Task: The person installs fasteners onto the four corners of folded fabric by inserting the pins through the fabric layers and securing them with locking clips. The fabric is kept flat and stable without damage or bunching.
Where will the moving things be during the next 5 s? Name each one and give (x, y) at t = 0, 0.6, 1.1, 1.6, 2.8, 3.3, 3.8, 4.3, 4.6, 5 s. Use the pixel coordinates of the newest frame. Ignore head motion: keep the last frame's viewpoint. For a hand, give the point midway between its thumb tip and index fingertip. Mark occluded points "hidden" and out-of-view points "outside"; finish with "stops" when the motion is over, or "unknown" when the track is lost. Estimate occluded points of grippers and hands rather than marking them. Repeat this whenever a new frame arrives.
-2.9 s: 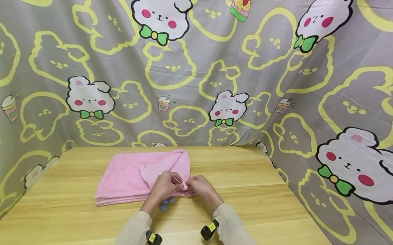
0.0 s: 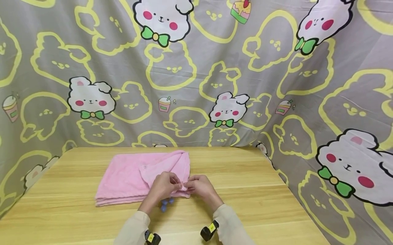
small blue locking clip: (163, 209) (163, 209) (161, 208) hidden (175, 177) (178, 179) (179, 179) (178, 179) (179, 180) (181, 182)
left hand: (180, 188) (163, 203) (161, 207) (159, 202) (175, 179) (179, 182) stops

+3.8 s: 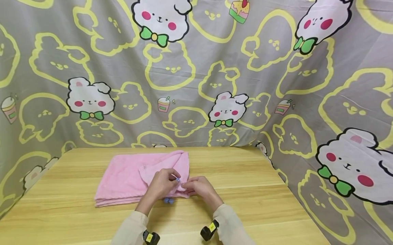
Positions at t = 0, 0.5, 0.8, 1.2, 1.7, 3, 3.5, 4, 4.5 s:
left hand: (179, 182) (179, 182) (179, 183) (181, 182) (183, 182) (183, 185) (181, 191) (173, 177) (145, 170)

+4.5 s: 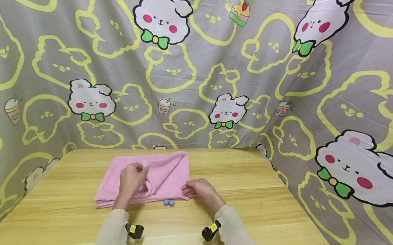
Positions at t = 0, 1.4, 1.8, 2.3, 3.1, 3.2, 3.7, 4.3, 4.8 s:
left hand: (146, 171) (151, 176) (173, 182) (178, 187) (177, 184) stops
right hand: (183, 188) (183, 185) (184, 182) (183, 183) (198, 176) (200, 176) (199, 182) (203, 190) (203, 192)

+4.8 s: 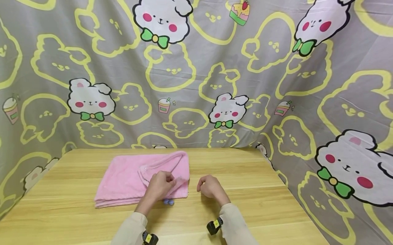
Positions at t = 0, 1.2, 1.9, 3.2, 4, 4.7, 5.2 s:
left hand: (175, 184) (176, 184) (178, 185) (180, 189) stops
right hand: (203, 192) (181, 190) stops

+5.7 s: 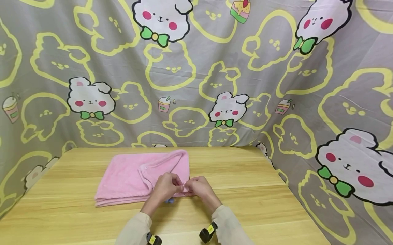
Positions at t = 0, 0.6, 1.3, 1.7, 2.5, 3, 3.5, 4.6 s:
left hand: (182, 189) (181, 189) (181, 188) (182, 188) (172, 195) (166, 203) (164, 204) (166, 198)

